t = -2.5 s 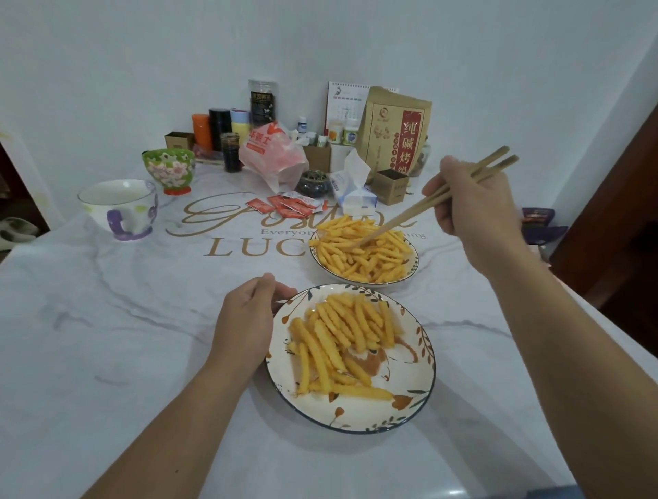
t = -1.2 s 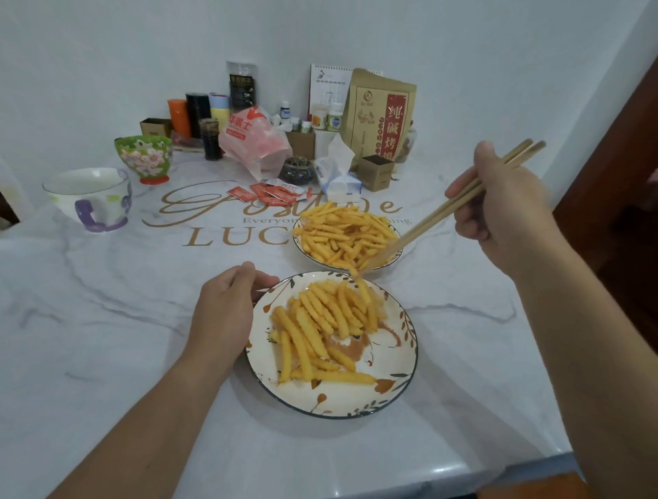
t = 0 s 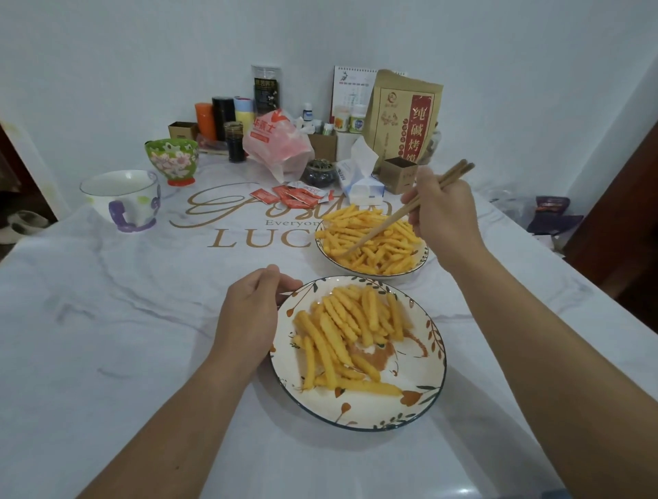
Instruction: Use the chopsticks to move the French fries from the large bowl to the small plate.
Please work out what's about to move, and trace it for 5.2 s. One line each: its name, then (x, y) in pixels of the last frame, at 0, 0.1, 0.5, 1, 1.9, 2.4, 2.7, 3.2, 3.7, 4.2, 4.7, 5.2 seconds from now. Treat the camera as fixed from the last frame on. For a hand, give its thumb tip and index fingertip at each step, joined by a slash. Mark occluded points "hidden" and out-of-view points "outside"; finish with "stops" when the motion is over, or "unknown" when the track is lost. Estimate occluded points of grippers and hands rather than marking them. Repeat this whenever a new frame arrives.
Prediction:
pair of wooden chopsticks: (408, 208) (422, 210) (458, 209) (489, 245) (395, 209) (460, 218) (472, 245) (419, 210) (399, 205) (447, 216) (475, 235) (450, 210)
golden French fry: hidden hidden hidden (374, 340) (395, 365) stops
short French fry: hidden hidden hidden hidden hidden (356, 269) (364, 371) stops
long French fry: hidden hidden hidden hidden hidden hidden hidden hidden hidden (356, 258) (367, 345) (367, 345)
right hand: (425, 168)/(403, 202) (448, 170)/(421, 203) (498, 166)/(462, 200) (523, 184)/(506, 229) (415, 181)/(401, 199) (490, 168)/(472, 200) (477, 179)/(474, 229) (427, 170)/(409, 207) (412, 166)/(396, 191) (479, 181)/(457, 204) (496, 180)/(483, 220) (465, 182)/(440, 203)

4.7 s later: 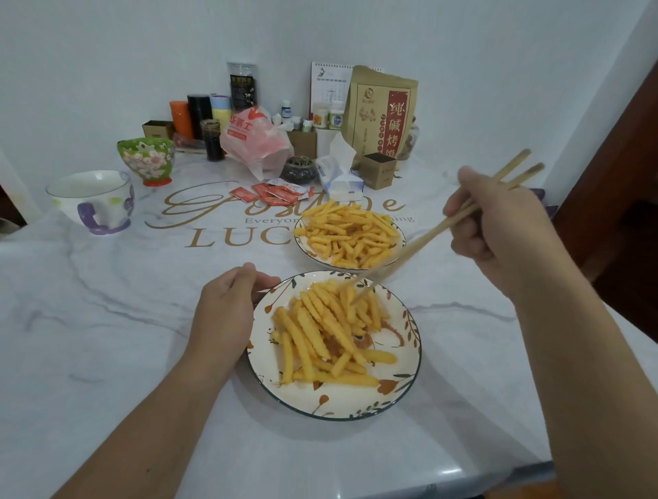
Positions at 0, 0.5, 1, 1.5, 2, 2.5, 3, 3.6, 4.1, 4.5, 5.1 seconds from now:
pair of wooden chopsticks: (444, 225) (422, 202) (406, 210) (445, 205) (447, 213) (452, 218) (456, 220) (397, 263) (433, 189) (391, 224) (389, 223)
long French fry: hidden hidden (351, 215) (344, 225) (339, 318) stops
crinkle-cut French fry: hidden hidden hidden hidden hidden hidden (385, 228) (290, 320) (295, 324) stops
right hand: (462, 171)/(451, 210) (435, 174)/(412, 195) (416, 180)/(404, 208) (492, 166)/(449, 196) (467, 154)/(447, 197) (472, 189)/(444, 207) (487, 189)/(451, 214) (423, 201)/(389, 255) (462, 151)/(432, 179) (397, 196)/(382, 217) (399, 192)/(382, 219)

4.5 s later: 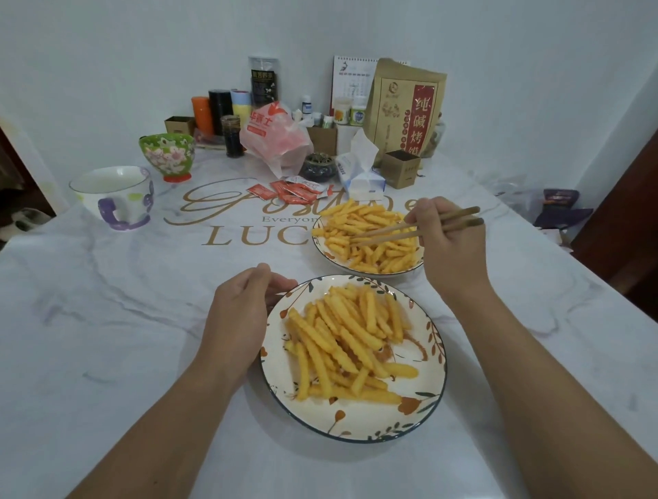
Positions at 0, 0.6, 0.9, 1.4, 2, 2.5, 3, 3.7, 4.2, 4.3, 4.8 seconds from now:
pair of wooden chopsticks: (416, 228) (415, 227) (466, 217) (403, 250) (379, 147) (352, 158) (424, 189) (470, 216) (414, 187) (419, 187) (454, 180)
straight French fry: hidden hidden (357, 245) (283, 357) stops
left hand: (263, 266)/(292, 288) (263, 266)/(293, 288) (264, 266)/(293, 289) (259, 263)/(294, 289) (274, 229)/(291, 270) (270, 236)/(289, 266) (270, 241)/(287, 267) (260, 252)/(280, 267) (262, 255)/(281, 273) (263, 255)/(283, 274) (268, 256)/(287, 271)
right hand: (425, 198)/(407, 220) (427, 194)/(407, 223) (522, 171)/(474, 207) (435, 176)/(410, 231) (387, 112)/(376, 140) (349, 121)/(347, 157) (472, 142)/(430, 178) (496, 183)/(474, 205) (428, 169)/(417, 181) (431, 171)/(420, 181) (470, 153)/(448, 173)

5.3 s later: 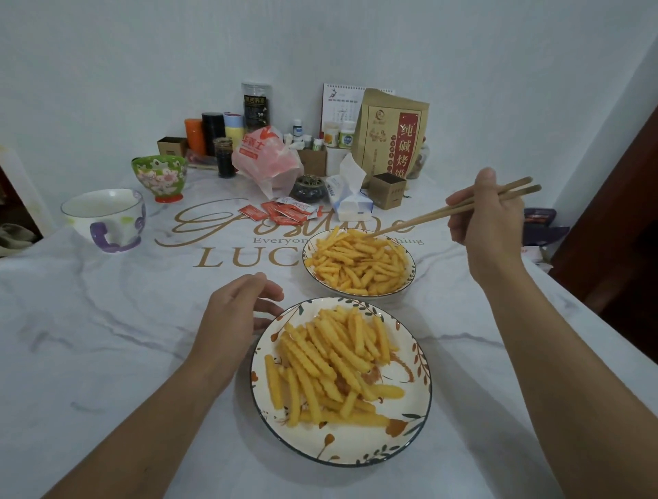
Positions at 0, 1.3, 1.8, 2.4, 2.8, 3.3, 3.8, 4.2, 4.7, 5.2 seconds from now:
pair of wooden chopsticks: (452, 210) (403, 259) (398, 258) (415, 275) (442, 262) (413, 262) (441, 260) (431, 275) (382, 332) (430, 246)
golden French fry: (365, 238) (349, 354) (349, 354) (349, 354) (349, 354) (349, 354) (349, 354) hidden hidden hidden
golden French fry: hidden hidden (341, 254) (303, 319) stops
golden French fry: hidden hidden hidden hidden hidden hidden (351, 273) (314, 312) (276, 424) hidden
left hand: (259, 276)/(279, 298) (251, 271)/(283, 297) (252, 272)/(282, 298) (241, 274)/(263, 301) (245, 276)/(264, 306) (218, 273)/(239, 285) (275, 316)/(294, 330) (271, 321)/(285, 337) (273, 317)/(288, 328) (269, 314)/(283, 331)
right hand: (489, 170)/(449, 202) (411, 235)/(393, 253) (409, 233)/(390, 254) (459, 228)/(425, 264) (473, 229)/(440, 254) (432, 222)/(407, 255) (474, 233)/(441, 254) (461, 235)/(443, 266) (395, 249)/(384, 319) (449, 204)/(423, 240)

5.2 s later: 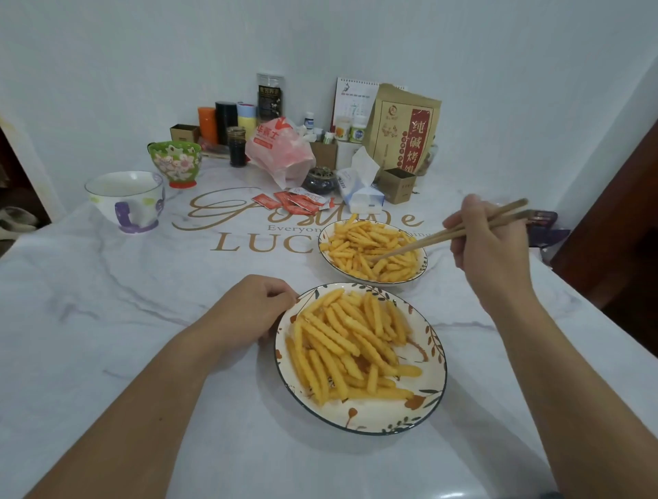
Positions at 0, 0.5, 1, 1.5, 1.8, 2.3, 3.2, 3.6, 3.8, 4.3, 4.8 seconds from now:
pair of wooden chopsticks: (450, 234) (459, 224) (454, 224) (452, 241) (448, 241) (477, 224) (494, 230) (530, 268) (521, 236) (418, 236) (523, 191)
golden French fry: hidden hidden hidden hidden hidden hidden (373, 255) (416, 336) (410, 332) stops
long thick French fry: hidden hidden hidden hidden hidden hidden hidden hidden hidden (371, 255) (400, 237)
left hand: (291, 295)/(304, 311) (290, 296)/(305, 311) (291, 295)/(309, 310) (289, 295)/(307, 309) (289, 296)/(307, 310) (289, 297)/(308, 310) (289, 294)/(307, 309) (289, 294)/(306, 310) (292, 292)/(304, 311) (293, 285)/(283, 316) (294, 273)/(308, 306)
right hand: (471, 193)/(444, 227) (503, 179)/(464, 214) (478, 168)/(448, 211) (476, 201)/(451, 228) (475, 208)/(442, 233) (513, 202)/(483, 219) (544, 187)/(495, 221) (565, 206)/(519, 256) (548, 188)/(509, 225) (422, 204)/(413, 233) (583, 128)/(527, 179)

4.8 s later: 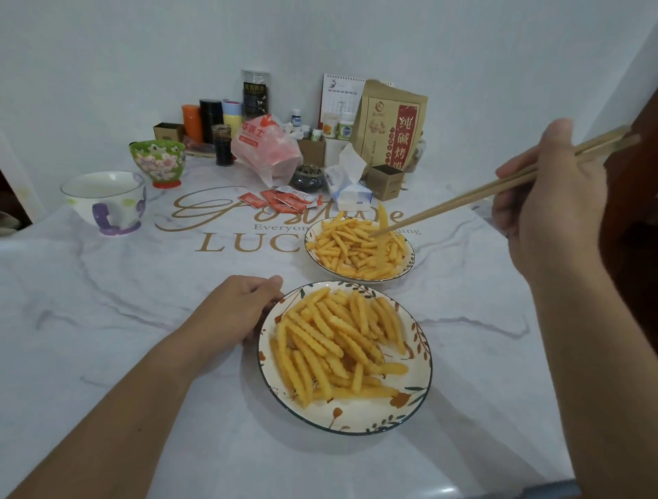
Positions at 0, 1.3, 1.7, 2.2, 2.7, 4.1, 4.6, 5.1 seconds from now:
pair of wooden chopsticks: (504, 185) (408, 211) (397, 215) (434, 222) (415, 226) (416, 233) (386, 233) (436, 247)
long thick French fry: (382, 235) (387, 323) stops
golden French fry: hidden hidden (339, 241) (339, 295) hidden hidden hidden hidden
left hand: (278, 272)/(293, 306) (279, 270)/(276, 305) (278, 270)/(281, 305) (279, 271)/(288, 306) stops
right hand: (561, 121)/(506, 173) (423, 172)/(401, 207) (418, 177)/(393, 209) (466, 152)/(433, 206) (440, 197)/(413, 219) (446, 209)/(418, 225) (406, 204)/(383, 231) (463, 205)/(458, 230)

